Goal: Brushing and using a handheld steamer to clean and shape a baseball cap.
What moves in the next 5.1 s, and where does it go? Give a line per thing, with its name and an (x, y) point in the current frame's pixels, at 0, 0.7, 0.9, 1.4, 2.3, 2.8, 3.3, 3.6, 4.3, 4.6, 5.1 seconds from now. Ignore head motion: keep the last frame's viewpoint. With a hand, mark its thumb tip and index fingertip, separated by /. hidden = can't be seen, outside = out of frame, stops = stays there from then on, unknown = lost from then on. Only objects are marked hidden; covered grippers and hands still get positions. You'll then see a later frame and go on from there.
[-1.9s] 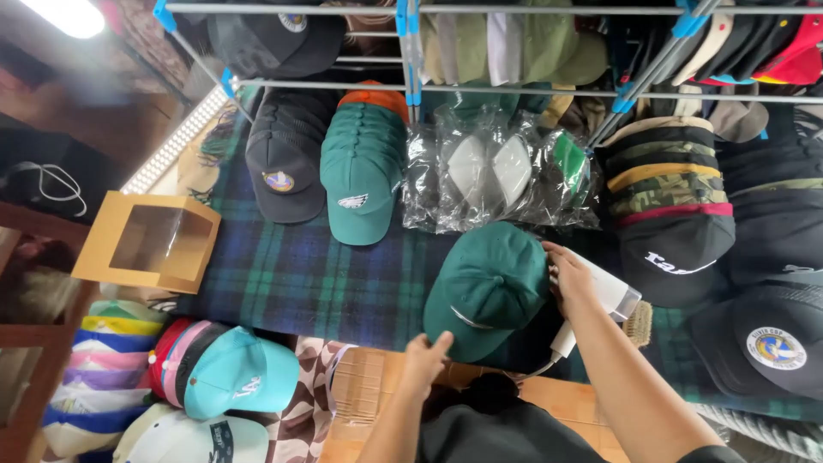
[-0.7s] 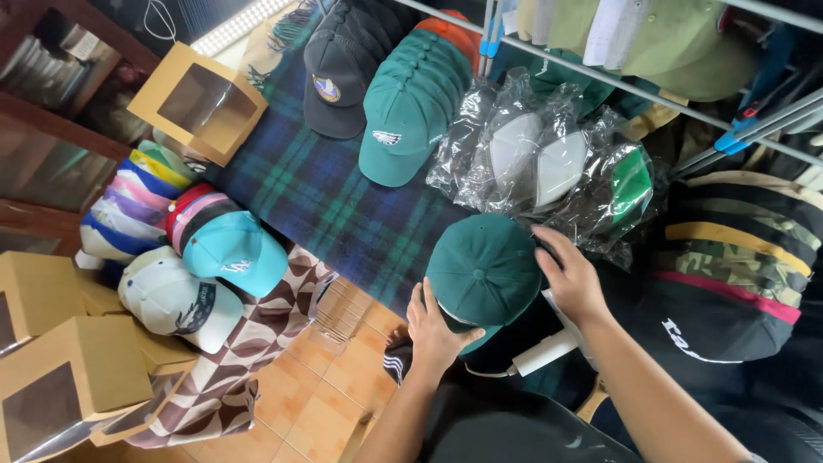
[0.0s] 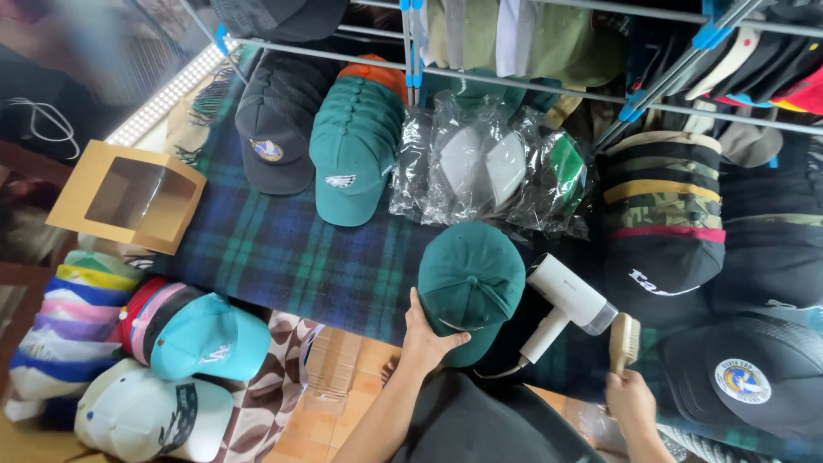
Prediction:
dark green baseball cap: (471, 289) (467, 290) (469, 292) (480, 305) (472, 288) (469, 291) (472, 288) (472, 289) (482, 294) stops
wooden brush: (622, 356) (500, 241) (473, 236) (377, 333) (418, 213) (523, 241) (535, 248) (541, 267) (509, 263) (544, 227) (507, 351)
left hand: (470, 336)/(408, 288) (454, 339)/(409, 292) (454, 337)/(407, 296) (454, 340)/(413, 319) (454, 342)/(410, 317) (449, 345)/(409, 321) (458, 333)/(412, 300) (461, 329)/(415, 303) (442, 281)/(429, 256) (471, 285)/(446, 252) (497, 280)/(506, 247)
right hand: (615, 377)/(613, 379) (543, 269)/(535, 245) (520, 253)/(518, 245) (417, 289)/(424, 292) (476, 191)/(440, 202) (547, 253)/(543, 232) (541, 267)/(535, 253) (547, 298)/(539, 272) (516, 287)/(521, 288) (540, 253)/(535, 235) (493, 388)/(500, 370)

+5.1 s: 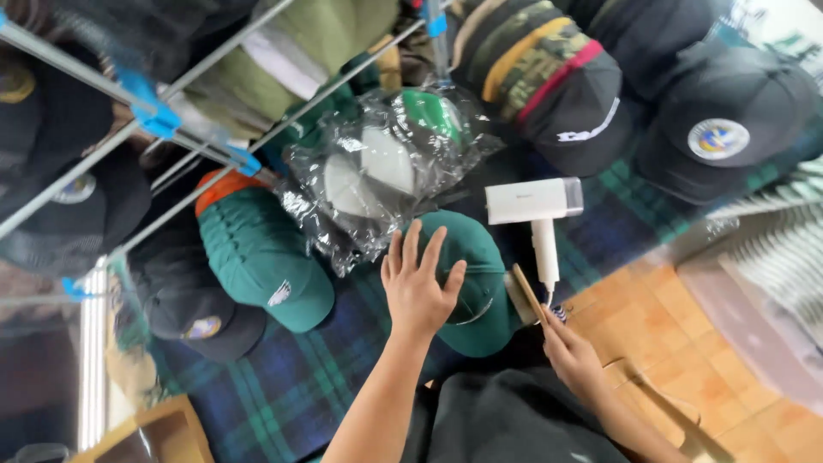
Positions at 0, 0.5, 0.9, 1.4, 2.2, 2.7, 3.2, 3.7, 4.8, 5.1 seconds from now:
dark green baseball cap: (463, 280) (469, 276) (476, 273) (468, 279) (464, 283) (468, 288) (464, 283) (464, 284) (463, 287) (432, 282)
wooden brush: (529, 297) (487, 214) (553, 351) (487, 219) (516, 266) (513, 251) (502, 388) (464, 345) (542, 364) (524, 298)
left hand: (461, 263)/(442, 231) (461, 260)/(441, 228) (461, 256)/(441, 224) (436, 254)/(433, 227) (467, 252)/(461, 217) (469, 255)/(459, 217) (465, 247)/(459, 211) (465, 253)/(455, 216) (454, 246)/(456, 216) (467, 311)/(465, 283)
right hand: (548, 331)/(541, 309) (499, 235)/(497, 214) (573, 379)/(562, 349) (505, 255)/(501, 224) (511, 298)/(522, 270) (503, 276)/(515, 249) (512, 432)/(509, 402) (493, 362)/(481, 362) (549, 394)/(551, 367) (526, 357)/(545, 310)

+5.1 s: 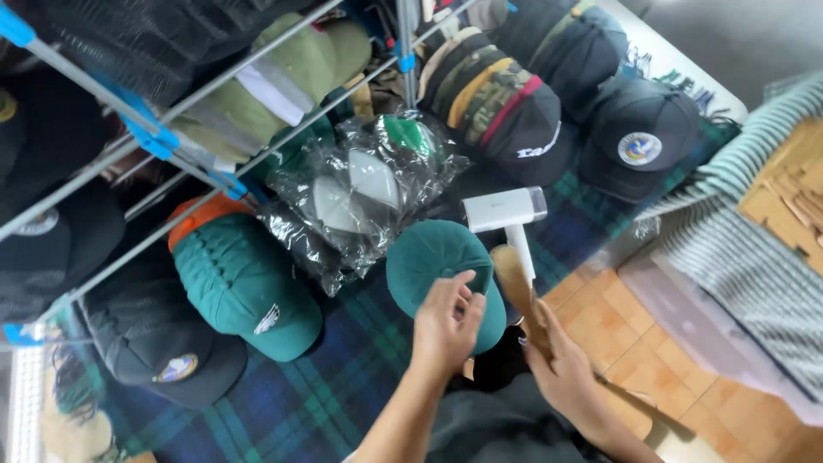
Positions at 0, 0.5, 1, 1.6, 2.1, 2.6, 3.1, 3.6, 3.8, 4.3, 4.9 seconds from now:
dark green baseball cap: (444, 277) (456, 278) (453, 280) (442, 304) (438, 292) (450, 290) (441, 288) (447, 288) (443, 285) (453, 287) (447, 292)
wooden brush: (518, 291) (430, 257) (459, 219) (465, 216) (388, 250) (379, 302) (385, 323) (387, 327) (405, 340) (431, 265) (489, 353)
left hand: (480, 298)/(473, 275) (442, 296)/(420, 262) (457, 243)/(452, 222) (458, 221)/(446, 224) (388, 273)/(374, 262) (395, 328)/(375, 314) (413, 342)/(391, 327) (425, 337)/(397, 328) (422, 345)/(411, 335) (444, 281)/(432, 260) (519, 356)/(490, 361)
right hand: (528, 344)/(538, 300) (475, 282)/(463, 226) (484, 293)/(469, 239) (473, 304)/(482, 299) (485, 289)/(481, 281) (410, 264)/(393, 256) (402, 252)/(390, 246) (399, 248)/(389, 246) (416, 219)/(392, 217) (424, 214)/(397, 196) (414, 269)/(391, 263)

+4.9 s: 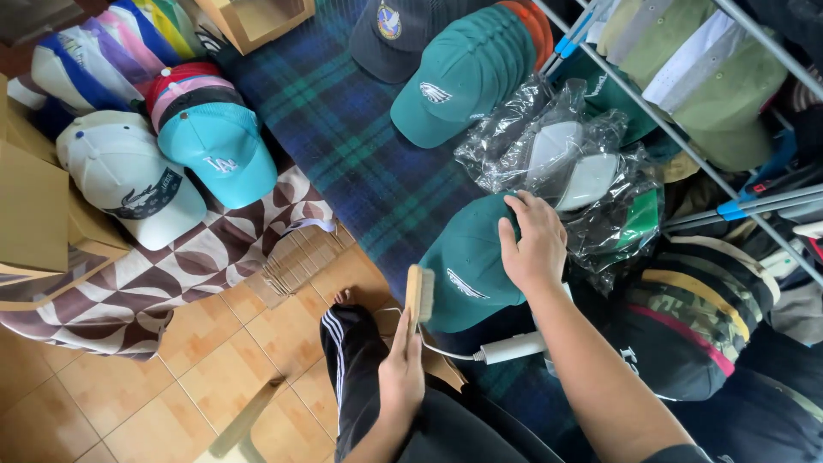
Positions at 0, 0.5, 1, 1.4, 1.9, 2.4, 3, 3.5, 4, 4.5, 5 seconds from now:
dark green baseball cap: (476, 261) (478, 258) (474, 259) (476, 262) (483, 264) (483, 264) (487, 262) stops
wooden brush: (417, 306) (435, 224) (412, 290) (474, 175) (426, 208) (419, 202) (440, 194) stops
white handheld steamer: (521, 343) (521, 343) (521, 343) (521, 343) (521, 343) (550, 343) (627, 311) (620, 246) (618, 254) (626, 278) (604, 315)
left hand: (415, 337)/(405, 310) (427, 242)/(426, 217) (404, 315)/(402, 289) (451, 193)/(459, 176) (412, 222)/(414, 231) (409, 211)/(400, 211) (488, 237)/(486, 189) (512, 286)/(507, 200) (514, 288)/(508, 200) (506, 285)/(505, 201) (509, 283)/(507, 201)
right hand: (506, 219)/(508, 198) (517, 218)/(516, 199) (510, 220)/(512, 201) (510, 224)/(517, 202) (554, 234)/(553, 221) (500, 346)/(503, 362) (579, 361)/(636, 351) (614, 300)/(639, 270) (600, 318)/(635, 285) (597, 332)/(637, 305) (568, 357)/(606, 347)

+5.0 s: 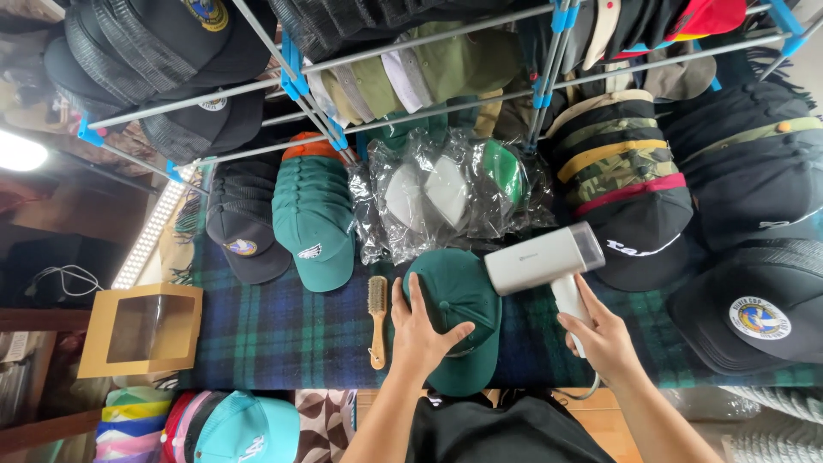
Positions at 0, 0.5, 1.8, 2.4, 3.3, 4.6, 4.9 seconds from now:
white handheld steamer: (548, 264) (494, 271) (534, 319) (523, 384) (412, 401) (482, 421) (441, 396)
left hand: (470, 323)/(410, 274) (470, 324)/(410, 275) (428, 332)/(408, 272) (423, 328)/(414, 277) (390, 299)/(414, 278) stops
right hand: (563, 317)/(580, 274) (532, 333)/(514, 281) (516, 387)/(553, 352) (484, 428)/(539, 423) (437, 449)/(435, 421) outside (434, 455)/(451, 438)

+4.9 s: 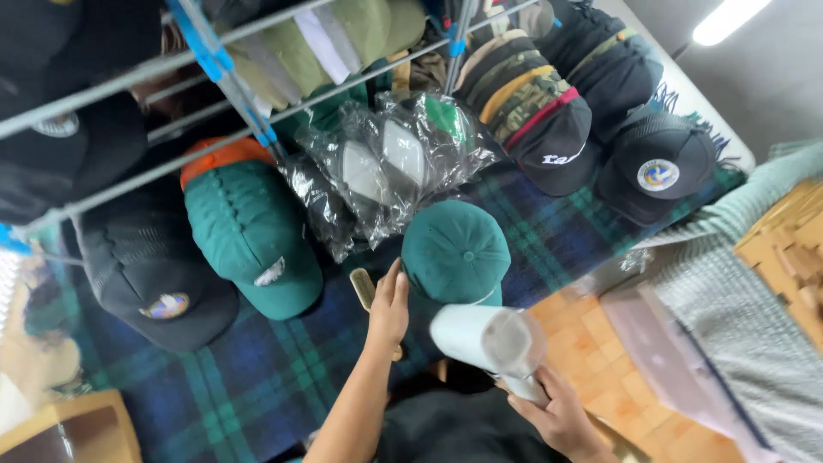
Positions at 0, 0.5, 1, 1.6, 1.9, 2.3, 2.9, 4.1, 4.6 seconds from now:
dark green baseball cap: (455, 257) (461, 262) (460, 265) (464, 265) (462, 262) (462, 261) (460, 263) (462, 260) (476, 267)
white handheld steamer: (490, 342) (540, 270) (525, 194) (400, 185) (359, 261) (352, 279) (504, 149) (540, 204) (540, 204)
left hand: (402, 273)/(398, 260) (439, 318)/(435, 313) (440, 321)/(443, 322) (441, 309)/(438, 309) (440, 309)/(437, 309) (438, 309)/(439, 307) (413, 314)/(409, 305) (422, 282)/(404, 273) (443, 295)/(397, 260)
right hand: (511, 396)/(514, 374) (553, 336)/(574, 287) (550, 251)/(565, 201) (443, 199)/(417, 166) (387, 242)/(359, 238) (380, 265)/(349, 257) (541, 181)/(532, 165) (512, 249)/(488, 219) (522, 239)/(507, 214)

